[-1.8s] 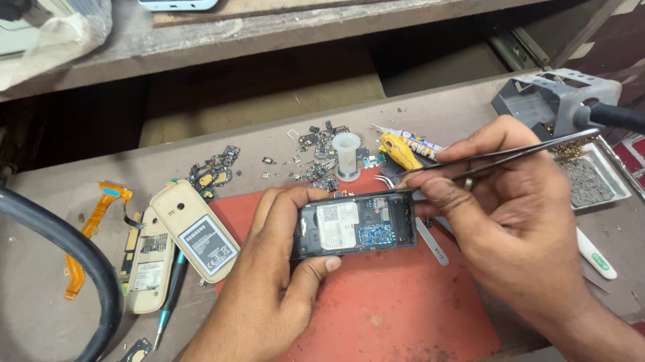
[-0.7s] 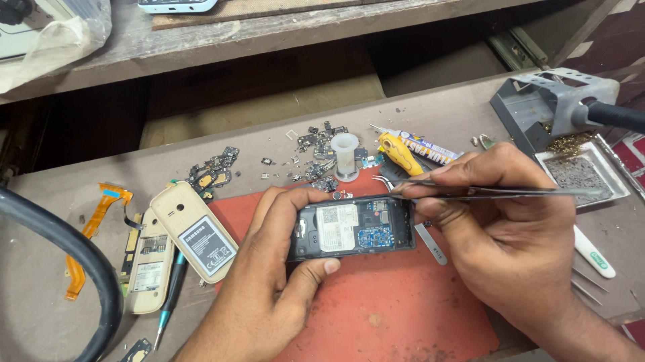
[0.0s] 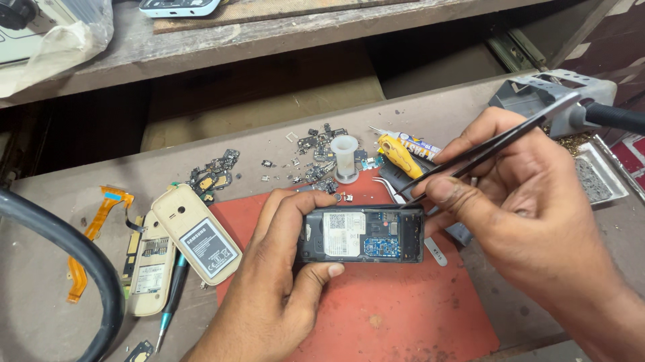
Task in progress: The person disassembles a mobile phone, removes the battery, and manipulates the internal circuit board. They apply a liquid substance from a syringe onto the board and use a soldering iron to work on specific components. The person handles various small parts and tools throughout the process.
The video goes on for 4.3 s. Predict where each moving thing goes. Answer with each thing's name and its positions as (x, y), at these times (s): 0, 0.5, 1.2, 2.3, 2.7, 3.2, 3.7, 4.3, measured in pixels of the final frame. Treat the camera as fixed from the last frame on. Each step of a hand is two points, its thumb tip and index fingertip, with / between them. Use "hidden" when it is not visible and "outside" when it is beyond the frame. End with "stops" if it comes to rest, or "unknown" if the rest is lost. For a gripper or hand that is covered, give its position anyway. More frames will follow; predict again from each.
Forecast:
black straight tweezers with silver ends: (494, 148) (492, 156) (481, 184) (465, 176) (439, 161) (446, 186) (441, 233) (449, 209)
black phone rear inner frame: (361, 234) (356, 230) (357, 233) (360, 241) (368, 246) (363, 242) stops
left hand: (327, 264)/(332, 206) (321, 260)/(324, 203) (326, 262)/(329, 206) (326, 267)/(331, 210) (330, 272)/(341, 212) (335, 269)/(340, 211) stops
right hand: (436, 182)/(444, 161) (438, 187)/(446, 167) (419, 206)/(423, 185) (409, 206)/(418, 188) (411, 195)/(406, 177) (391, 212)/(396, 189) (378, 228)/(391, 211) (391, 224)/(400, 205)

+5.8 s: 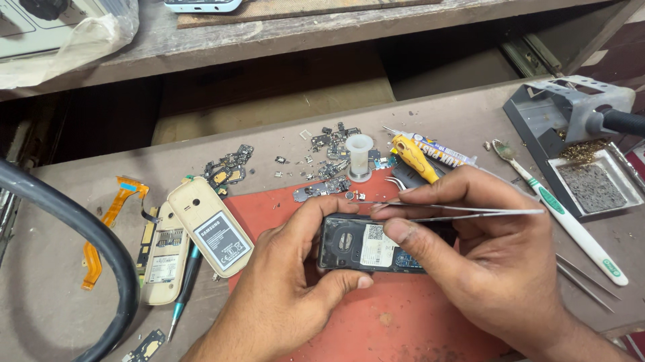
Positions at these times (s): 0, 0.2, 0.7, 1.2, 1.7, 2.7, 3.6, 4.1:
black straight tweezers with silver ends: (462, 211) (459, 214) (440, 260) (438, 187) (426, 168) (509, 153) (478, 190) (457, 189)
blue phone circuit board with screen: (382, 246) (381, 248) (370, 255) (382, 254) (389, 251) (368, 207) (371, 213) (370, 225)
black phone rear inner frame: (382, 246) (381, 248) (356, 249) (382, 254) (389, 251) (370, 201) (371, 213) (370, 225)
black phone front housing with keypad: (382, 246) (381, 248) (356, 249) (382, 250) (389, 246) (370, 201) (371, 210) (370, 225)
left hand: (366, 280)/(357, 211) (366, 282)/(357, 213) (366, 284)/(356, 216) (366, 284)/(353, 211) (365, 279)/(366, 191) (361, 220)/(351, 185) (352, 249)/(347, 163) (346, 262)/(337, 193)
right hand: (400, 231)/(403, 203) (398, 231)/(401, 203) (380, 241)/(392, 230) (390, 218)/(396, 196) (398, 184)/(393, 170) (445, 166)/(444, 128) (420, 195)/(426, 165) (403, 203)/(420, 178)

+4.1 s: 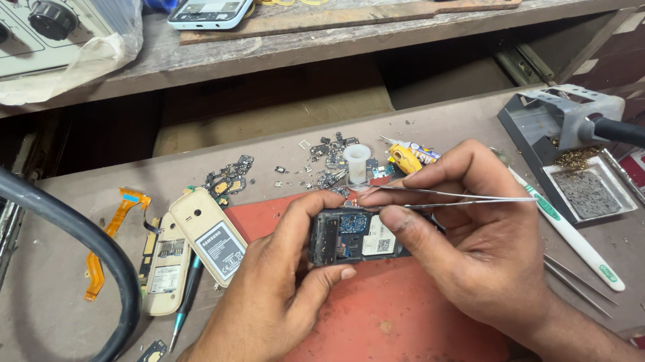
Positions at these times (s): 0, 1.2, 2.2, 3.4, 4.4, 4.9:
black straight tweezers with silver ends: (451, 199) (421, 264) (414, 166) (478, 183) (467, 222) (462, 204)
blue phone circuit board with screen: (369, 234) (349, 238) (377, 241) (376, 233) (374, 235) (377, 239)
black phone rear inner frame: (369, 234) (341, 240) (375, 241) (376, 233) (374, 235) (377, 239)
black phone front housing with keypad: (369, 234) (341, 240) (375, 241) (376, 233) (374, 235) (377, 239)
right hand: (400, 212)/(415, 188) (369, 238)/(387, 235) (378, 202)/(387, 184) (428, 207)/(436, 188) (417, 224)/(429, 214) (419, 216)/(423, 208)

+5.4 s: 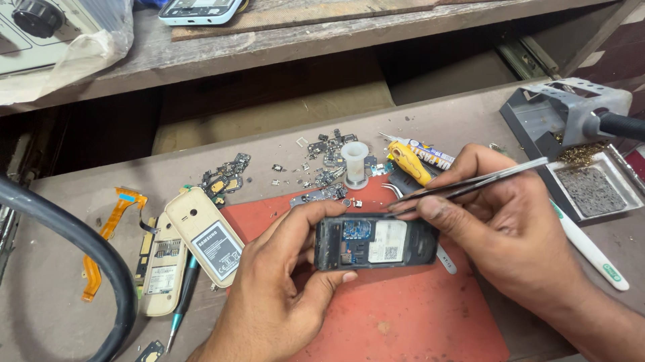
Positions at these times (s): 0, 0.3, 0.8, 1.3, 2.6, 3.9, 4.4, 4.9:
black straight tweezers with silver ends: (469, 184) (461, 173) (469, 178) (434, 226) (536, 197) (470, 179) (435, 236) (449, 222)
blue phone circuit board with screen: (376, 241) (382, 242) (379, 238) (377, 238) (377, 238) (362, 226) (357, 217) (353, 243)
black phone rear inner frame: (376, 241) (382, 242) (380, 240) (381, 239) (484, 166) (477, 168) stops
black phone front housing with keypad: (376, 241) (382, 240) (379, 238) (377, 240) (377, 241) (362, 228) (357, 220) (353, 244)
left hand: (348, 274)/(343, 211) (350, 275)/(347, 209) (350, 277)/(344, 213) (354, 272)/(344, 212) (354, 277)/(336, 214) (330, 240)/(339, 207) (346, 260)/(339, 195) (351, 281)/(332, 165)
right hand: (430, 201)/(437, 197) (438, 188)/(438, 183) (432, 188)/(431, 178) (417, 281)/(405, 205) (488, 201)/(517, 157) (414, 191)/(399, 162) (384, 245)/(381, 226) (418, 240)/(406, 223)

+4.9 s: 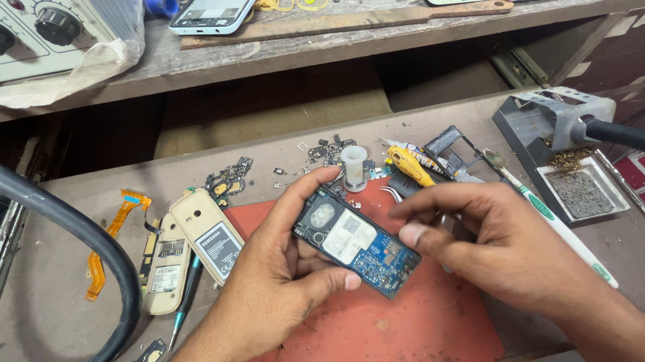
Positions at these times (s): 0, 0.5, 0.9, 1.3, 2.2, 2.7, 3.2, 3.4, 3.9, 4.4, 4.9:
black straight tweezers with silver ends: (448, 223) (496, 190) (504, 237) (481, 259) (455, 298) (488, 228) (473, 200) (520, 189) (400, 246) (397, 229) (396, 225)
blue phone circuit board with screen: (356, 242) (350, 233) (347, 234) (348, 233) (343, 237) (346, 239) (346, 236) (345, 235) (340, 226) stops
black phone front housing with keypad: (356, 243) (350, 234) (347, 235) (348, 234) (343, 238) (346, 239) (346, 236) (345, 235) (340, 226) stops
left hand: (354, 279)/(335, 168) (338, 266)/(322, 172) (341, 264)/(322, 170) (342, 263)/(324, 171) (340, 267)/(320, 194) (339, 265)/(321, 194) (339, 264)/(318, 190) (340, 262)/(317, 189) (334, 256)/(312, 179) stops
right hand: (419, 241)/(407, 225) (489, 190)/(460, 189) (467, 251)/(453, 231) (445, 267)/(445, 239) (414, 273)/(420, 265) (444, 237)/(440, 227) (448, 201)/(443, 207) (488, 181)/(472, 195) (398, 261)/(388, 225) (385, 260)/(400, 218) (383, 264)/(408, 219)

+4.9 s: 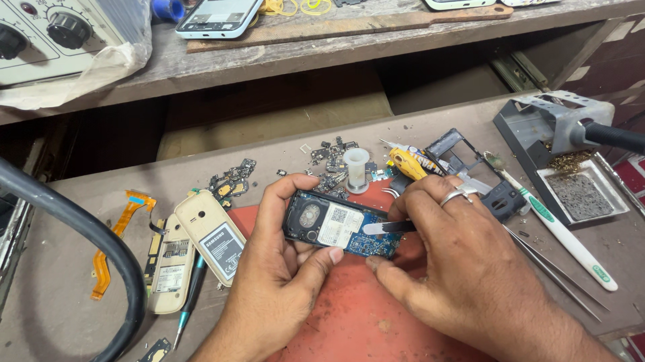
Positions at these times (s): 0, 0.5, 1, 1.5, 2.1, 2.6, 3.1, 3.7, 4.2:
black straight tweezers with silver ends: (398, 227) (405, 235) (485, 191) (616, 130) (629, 142) (624, 147) (489, 199) (411, 245) (407, 240)
blue phone circuit board with screen: (345, 226) (345, 231) (389, 192) (487, 116) (503, 129) (498, 138) (399, 189) (346, 229) (350, 227)
black phone front housing with keypad: (345, 224) (344, 213) (332, 218) (398, 179) (478, 170) (477, 167) (470, 160) stops
left hand: (335, 252)/(315, 180) (334, 252)/(314, 177) (330, 246)/(306, 174) (372, 193)/(361, 122) (461, 153)/(446, 133) (451, 154)/(440, 128) (349, 189)/(356, 158) (331, 253)/(318, 174) (334, 264)/(318, 176)
right hand: (385, 266)/(410, 221) (381, 260)/(399, 220) (449, 201)/(442, 192) (544, 136)/(538, 128) (562, 149)/(554, 140) (559, 152)/(550, 143) (448, 206)/(440, 201) (387, 256)/(381, 242) (385, 257)/(383, 246)

